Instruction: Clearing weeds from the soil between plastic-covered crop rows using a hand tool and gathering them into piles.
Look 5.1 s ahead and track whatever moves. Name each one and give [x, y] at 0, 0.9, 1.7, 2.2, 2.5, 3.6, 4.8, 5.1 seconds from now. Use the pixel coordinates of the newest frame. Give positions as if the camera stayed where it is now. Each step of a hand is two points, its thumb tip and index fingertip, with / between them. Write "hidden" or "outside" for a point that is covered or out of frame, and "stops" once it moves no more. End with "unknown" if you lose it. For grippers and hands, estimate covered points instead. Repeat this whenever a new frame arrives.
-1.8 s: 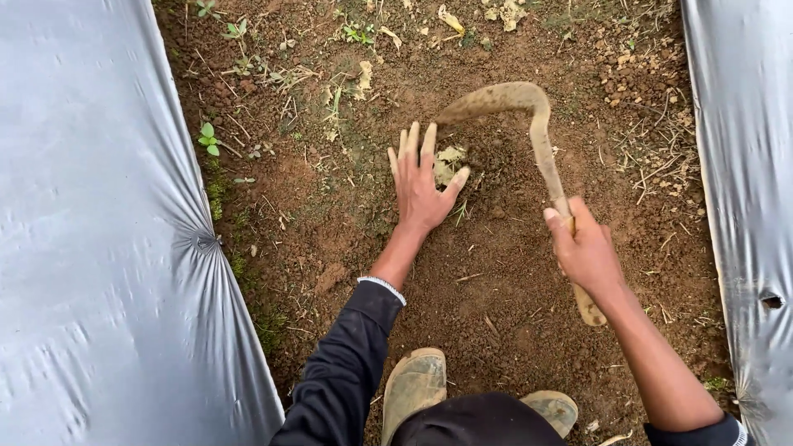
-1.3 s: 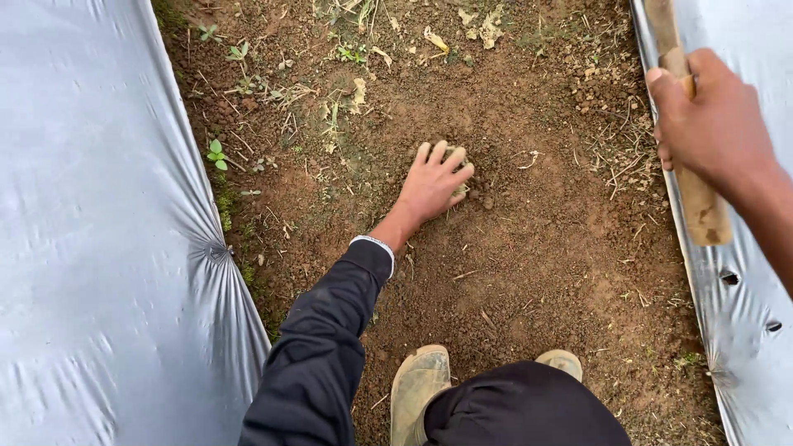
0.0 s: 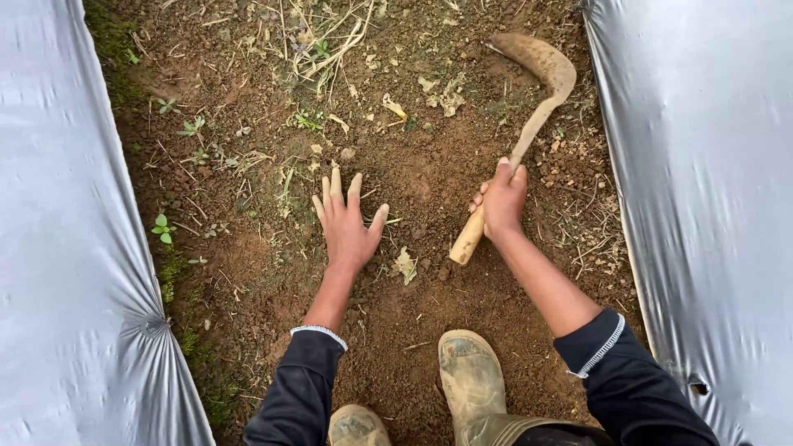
sickle with wooden handle: [525, 139] [506, 115] [494, 132] [485, 149] [415, 243] [386, 154] [404, 207] [436, 184]
small pile of weeds and soil: hidden hidden hidden hidden hidden [362, 204] [339, 199] [346, 202]
left hand: [386, 208]/[360, 177] [386, 205]/[362, 175] [386, 204]/[361, 175] [384, 204]/[357, 174] [367, 197]/[329, 166] [340, 219]/[307, 198] [331, 191]/[303, 166] [340, 202]/[325, 185]
right hand: [503, 163]/[496, 167] [492, 138]/[483, 143] [485, 159]/[477, 166] [478, 181]/[468, 184] [424, 261]/[419, 267] [396, 183]/[398, 193] [425, 235]/[427, 239] [447, 215]/[449, 223]

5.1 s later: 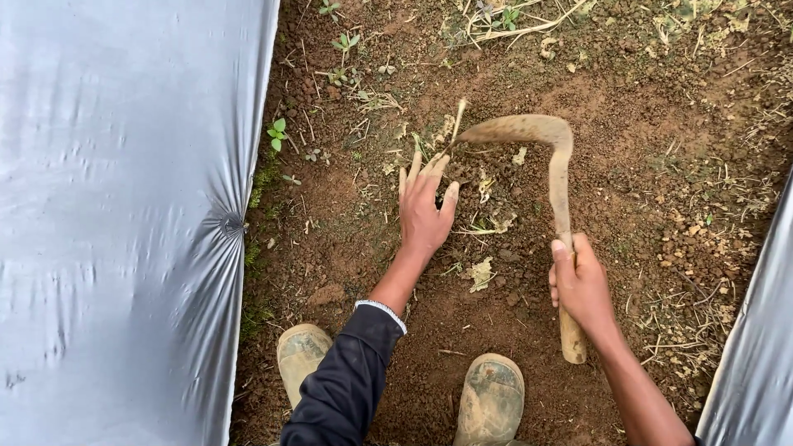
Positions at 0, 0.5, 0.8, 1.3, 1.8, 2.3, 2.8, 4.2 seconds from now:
sickle with wooden handle: [561, 211] [543, 139] [541, 147] [537, 142] [584, 193] [504, 89] [450, 62] [438, 101]
small pile of weeds and soil: [461, 186] [451, 189] [451, 189] [451, 189] [468, 204] [463, 210] stops
left hand: [457, 184]/[448, 159] [443, 198]/[435, 176] [436, 202]/[419, 176] [432, 201]/[411, 179] [461, 196]/[447, 162] [435, 206]/[419, 175] [406, 194]/[383, 167] [404, 201]/[382, 170]
right hand: [560, 246]/[554, 253] [544, 171]/[533, 179] [549, 174]/[539, 185] [538, 173]/[528, 175] [587, 229]/[586, 239] [514, 122]/[505, 130] [460, 90]/[453, 100] [450, 126]/[450, 140]

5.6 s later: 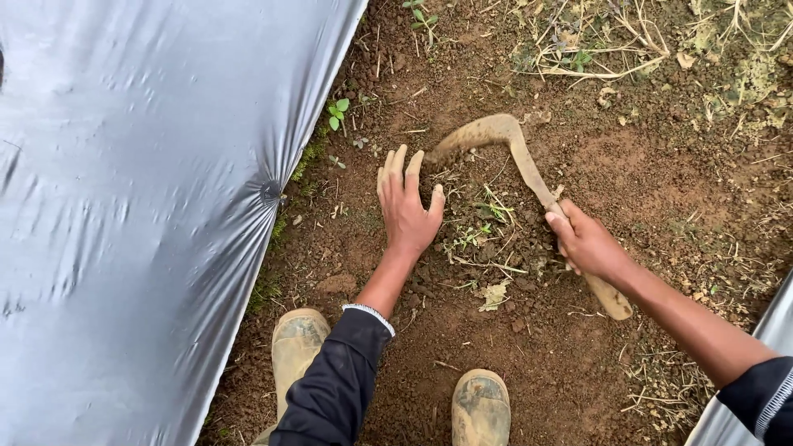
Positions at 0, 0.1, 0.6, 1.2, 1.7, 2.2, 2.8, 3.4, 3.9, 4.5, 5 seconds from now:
sickle with wooden handle: [539, 188] [541, 208] [525, 113] [487, 138] [504, 162] [453, 144] [462, 161] [471, 129] [482, 146] [473, 136] [450, 152]
small green broadleaf seedling: [337, 113] [337, 113] [337, 113] [337, 113] [337, 113] [352, 137] [357, 169] hidden hidden hidden hidden
left hand: [436, 187]/[422, 154] [436, 184]/[422, 146] [421, 163]/[420, 136] [378, 144]/[384, 147] [364, 131]/[364, 132] [356, 145]/[357, 148] [360, 176]/[361, 160] [377, 185]/[364, 154] [379, 165]/[355, 131] [388, 162]/[356, 123] [388, 160]/[355, 119]
right hand: [556, 221]/[555, 230] [563, 243]/[564, 250] [529, 140]/[519, 150] [504, 168]/[502, 177] [516, 192]/[521, 204] [463, 177]/[461, 179] [477, 200]/[482, 205] [477, 161]/[479, 165] [488, 180]/[486, 183] [475, 172]/[477, 178] [458, 178]/[458, 186]

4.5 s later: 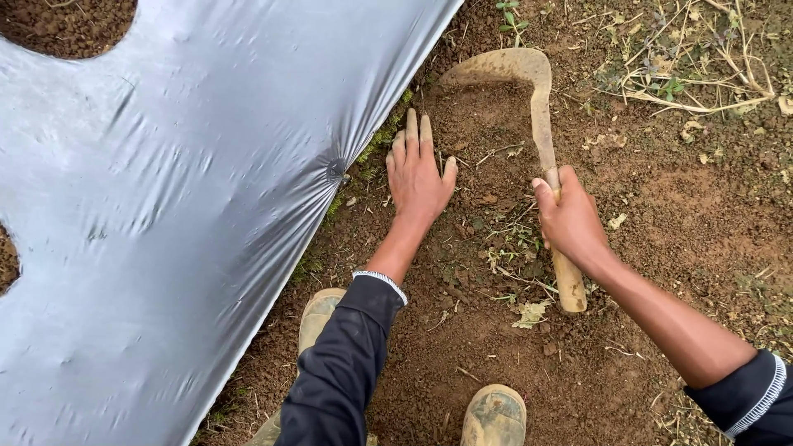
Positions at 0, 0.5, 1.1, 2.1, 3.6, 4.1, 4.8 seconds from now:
sickle with wooden handle: [545, 151] [518, 164] [551, 160] [608, 164] [626, 171] [587, 117] [624, 121]
left hand: [451, 163]/[427, 119] [452, 161]/[427, 115] [446, 190]/[418, 149] [411, 172]/[400, 184] [512, 212]/[503, 178] [488, 185]/[476, 153] [494, 190]/[480, 159]
right hand: [541, 188]/[540, 194] [522, 191]/[519, 199] [548, 189]/[543, 198] [598, 195]/[597, 205] [620, 207]/[622, 216] [574, 145]/[568, 147] [609, 147]/[605, 151]

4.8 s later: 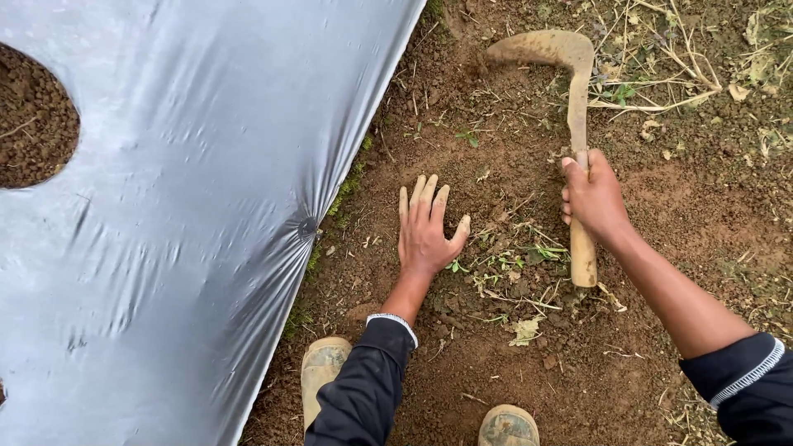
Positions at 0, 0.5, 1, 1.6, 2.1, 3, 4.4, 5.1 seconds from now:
sickle with wooden handle: [579, 136] [578, 141] [545, 151] [582, 193] [687, 279] [719, 313] [724, 282] outside
small pile of weeds and soil: [518, 263] [518, 263] [518, 263] [531, 268] [556, 276] [589, 224] [577, 215] [561, 238]
left hand: [466, 219]/[448, 189] [465, 219]/[448, 191] [467, 222]/[445, 187] [513, 265]/[504, 217] [552, 284]/[550, 229] [633, 282]/[655, 247] [606, 255]/[568, 210] [774, 247]/[751, 207]
right hand: [569, 164]/[567, 167] [568, 163]/[563, 169] [540, 177]/[536, 180] [582, 223]/[574, 223] [666, 308]/[669, 317] [692, 330]/[688, 331] [698, 292]/[692, 293] outside

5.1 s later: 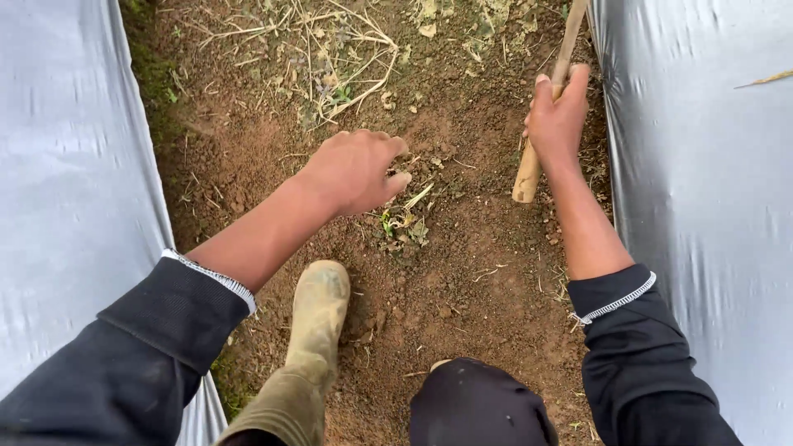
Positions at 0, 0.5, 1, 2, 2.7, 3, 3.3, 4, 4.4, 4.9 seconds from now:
sickle with wooden handle: [564, 59] [579, 19] [582, 114] [571, 127] [593, 126] [547, 138] [498, 161] [500, 84] [489, 108] [482, 102]
left hand: [411, 179]/[403, 150] [434, 106]/[435, 71] [446, 86]/[453, 44] [462, 81]/[461, 43] [542, 21]/[543, 35] [463, 60]/[457, 64] [420, 66]/[426, 44] [414, 60]/[416, 40] [413, 57]/[412, 33] [414, 54]/[411, 29]
right hand: [542, 75]/[552, 79] [558, 55]/[567, 50] [543, 148]/[547, 144] [532, 160]/[535, 153] [554, 152]/[555, 157] [510, 160]/[510, 159] [466, 173]/[458, 175] [469, 104]/[463, 104] [463, 128]/[460, 132] [461, 124]/[455, 128]

